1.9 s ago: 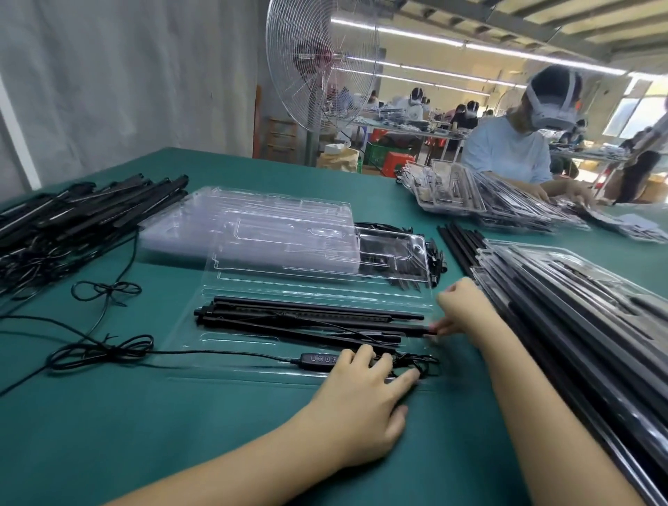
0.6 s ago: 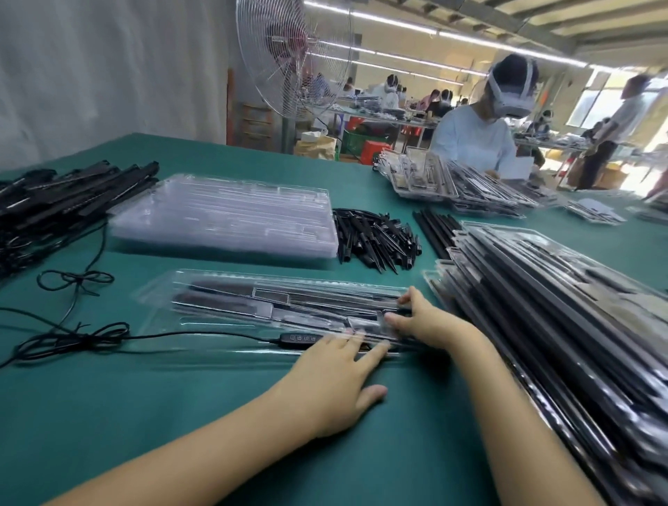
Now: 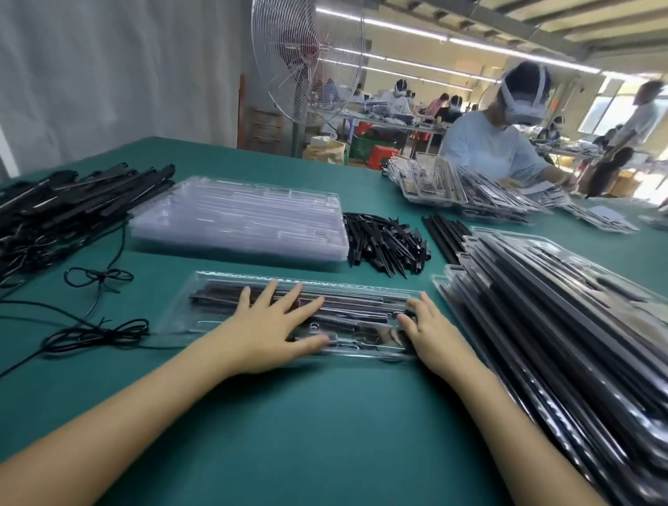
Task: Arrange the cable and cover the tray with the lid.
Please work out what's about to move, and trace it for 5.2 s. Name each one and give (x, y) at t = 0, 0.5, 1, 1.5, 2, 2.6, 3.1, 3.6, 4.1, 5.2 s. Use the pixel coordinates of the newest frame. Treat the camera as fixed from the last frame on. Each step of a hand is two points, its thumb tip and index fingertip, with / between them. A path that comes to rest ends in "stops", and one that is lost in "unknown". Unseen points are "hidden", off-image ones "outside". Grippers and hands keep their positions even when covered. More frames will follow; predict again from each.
clear plastic clamshell tray: (297, 316) (299, 314) (278, 298) (273, 295) (302, 293) (322, 275) (321, 273) (323, 275) (330, 276) (320, 265)
black bracket with cable: (303, 311) (304, 307) (285, 293) (277, 290) (299, 285) (316, 269) (318, 265) (318, 268) (323, 273) (318, 254)
left hand: (330, 344)/(330, 291) (322, 348)/(327, 292) (292, 333)/(309, 290) (296, 332)/(304, 284) (289, 289)/(307, 334) (319, 282)/(315, 285) (324, 282)/(321, 283) (328, 284)/(324, 284) (330, 288)/(333, 288) (325, 279)/(319, 274)
right hand: (398, 312)/(405, 298) (417, 321)/(422, 333) (400, 320)/(403, 321) (396, 316)/(395, 316) (416, 310)/(420, 310) (432, 268)/(427, 274) (307, 285)/(316, 286) (314, 287)/(318, 283) (313, 288)/(324, 294) (313, 277)/(312, 275)

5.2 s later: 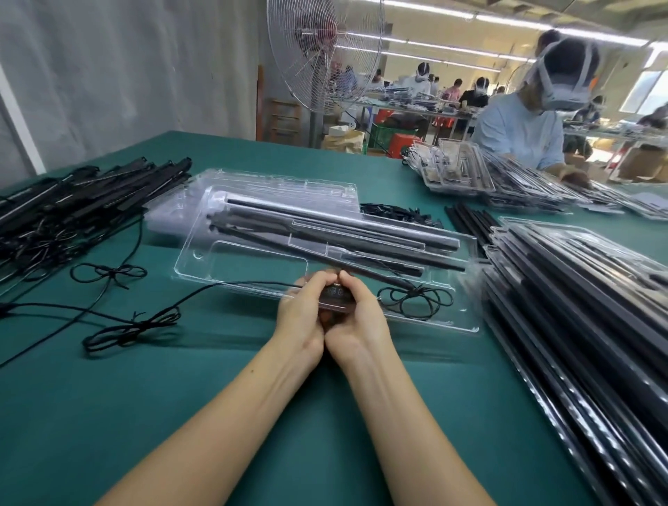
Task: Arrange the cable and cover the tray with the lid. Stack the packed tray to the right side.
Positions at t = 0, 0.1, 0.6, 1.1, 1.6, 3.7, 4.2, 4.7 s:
clear plastic clamshell tray: (334, 261) (338, 263) (347, 266) (378, 255) (381, 253) outside outside (614, 249)
black bracket with cable: (332, 248) (335, 251) (341, 254) (374, 241) (370, 244) outside outside (654, 283)
left hand: (339, 275)/(332, 271) (339, 279)/(333, 273) (337, 259)/(340, 268) (198, 212)/(253, 246) (220, 231)/(228, 252) outside (637, 261)/(601, 280) (370, 222)/(362, 238)
right hand: (326, 273)/(326, 271) (332, 278)/(332, 274) (348, 267)/(347, 274) (379, 258)/(374, 261) (385, 263)/(382, 268) unknown

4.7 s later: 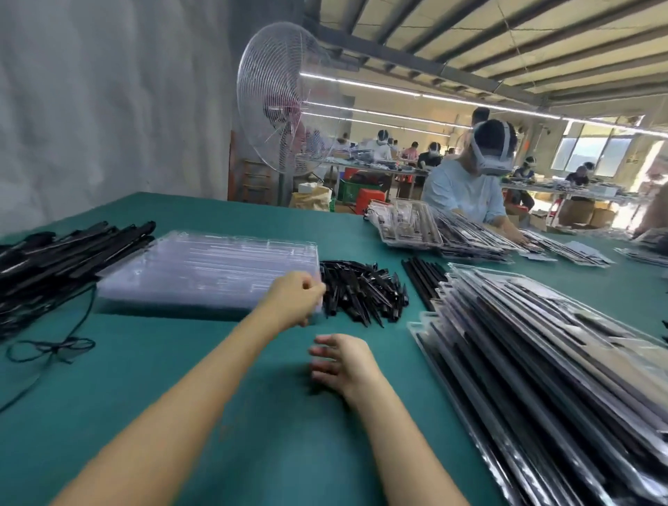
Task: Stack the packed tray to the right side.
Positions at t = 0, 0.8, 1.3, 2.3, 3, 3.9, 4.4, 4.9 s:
stack of packed clear trays: (553, 376) (495, 337) (520, 357) (553, 357) (559, 355) (540, 341) (522, 348) (522, 348)
left hand: (318, 284)/(310, 301) (229, 294)/(231, 295) (232, 292)/(237, 294) (235, 289)/(237, 293) (235, 288)/(238, 291) (239, 287)/(240, 293) (214, 284)/(237, 286) (241, 286)/(246, 289)
right hand: (321, 341)/(314, 341) (400, 333)/(412, 314) (407, 333)/(411, 315) (439, 335)/(440, 320) (448, 342)/(451, 326) (459, 347)/(462, 330) (310, 294)/(308, 289) (281, 300)/(289, 304)

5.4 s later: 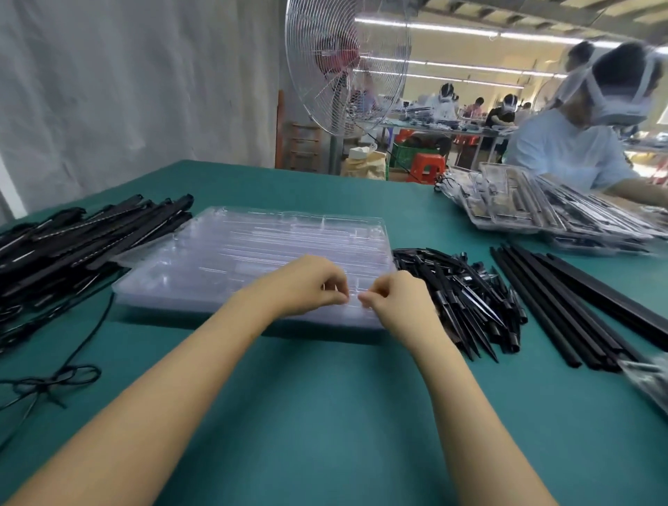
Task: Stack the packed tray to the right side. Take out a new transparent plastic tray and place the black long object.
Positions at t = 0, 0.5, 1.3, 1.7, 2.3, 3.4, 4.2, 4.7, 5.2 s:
clear plastic clamshell tray: (266, 256) (273, 230) (345, 401) (386, 415) (366, 442) (343, 494) stops
long black rod: hidden hidden (550, 299) (549, 296) (588, 263) (404, 395) (355, 416) (335, 414) (340, 424)
left hand: (345, 297)/(345, 300) (316, 204)/(313, 211) outside outside outside (242, 395)/(237, 375) (198, 410)/(186, 378) (182, 413)/(175, 384) (185, 418)/(175, 385)
right hand: (358, 292)/(365, 305) (376, 288)/(420, 242) (587, 336)/(587, 337) (577, 349)/(580, 335) (544, 339)/(557, 337) (487, 377)/(468, 381) (514, 438)/(521, 439) (525, 392)/(527, 400) (514, 343)/(524, 342)

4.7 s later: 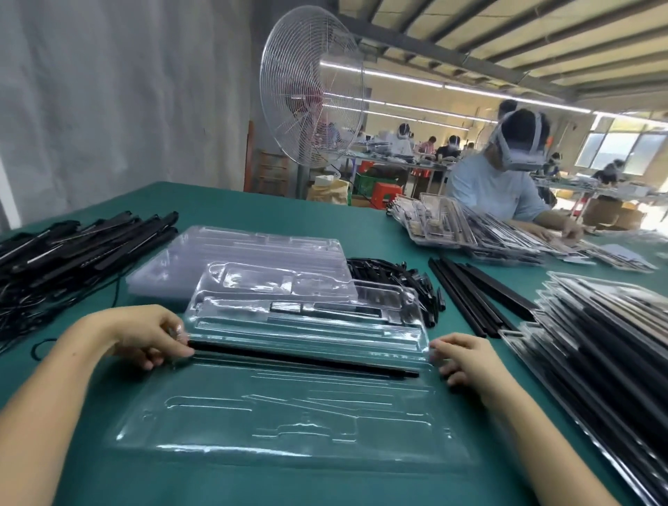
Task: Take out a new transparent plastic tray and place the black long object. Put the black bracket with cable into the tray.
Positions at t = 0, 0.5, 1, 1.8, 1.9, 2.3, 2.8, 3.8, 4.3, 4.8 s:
clear plastic clamshell tray: (303, 370) (303, 370) (303, 370) (323, 381) (322, 380) (329, 379) (334, 369) (343, 360) stops
long black rod: (303, 359) (306, 360) (333, 357) stops
black pointed stake: hidden (433, 304) (474, 319) (386, 391) (383, 400) (387, 402) (392, 398) (380, 383) (391, 386) (401, 390)
black bracket with cable: hidden hidden hidden hidden hidden hidden (77, 269) (102, 250) (130, 222) (168, 183)
left hand: (191, 363)/(180, 349) (198, 358)/(181, 349) (215, 341)/(182, 347) (228, 325)/(217, 317) (229, 326)/(218, 318) (227, 321)/(217, 314) (232, 320)/(218, 318) (120, 266)/(102, 258) unknown
right hand: (431, 345)/(432, 350) (431, 319)/(437, 318) (468, 336)/(461, 331) (393, 395)/(384, 373) (392, 400)/(383, 377) (401, 398)/(393, 393) (404, 401)/(409, 396) (407, 388)/(402, 383) unknown

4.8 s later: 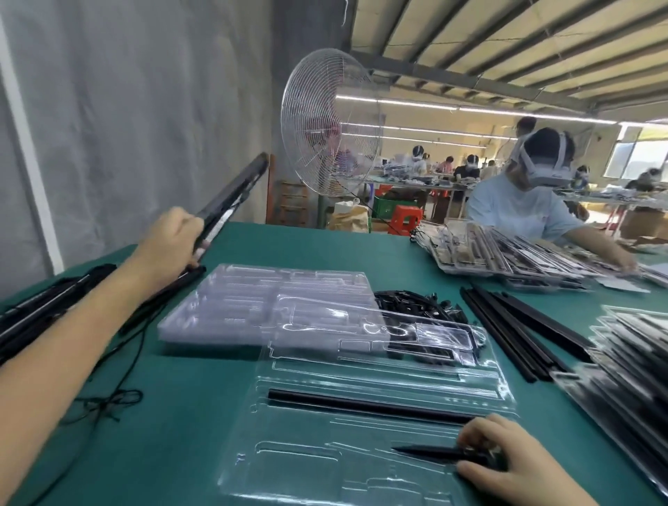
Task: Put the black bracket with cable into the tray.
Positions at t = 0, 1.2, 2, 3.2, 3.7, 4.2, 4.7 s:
clear plastic clamshell tray: (371, 407) (371, 407) (371, 407) (369, 405) (378, 456) stops
black pointed stake: (449, 455) (428, 443) stops
black bracket with cable: (198, 235) outside (526, 338) (436, 352) (398, 386) (398, 414) (387, 422)
left hand: (198, 220)/(203, 233) (305, 487)/outside (332, 196)/(372, 226) (231, 397)/(247, 370) (297, 326)/(307, 323) (294, 341)/(313, 355) (282, 346)/(290, 369)
right hand: (448, 467)/(451, 450) (624, 235)/(615, 252) (481, 364)/(433, 345) (420, 377)/(446, 368) (419, 373)/(390, 357) (421, 382)/(428, 374) (455, 393)/(460, 396)

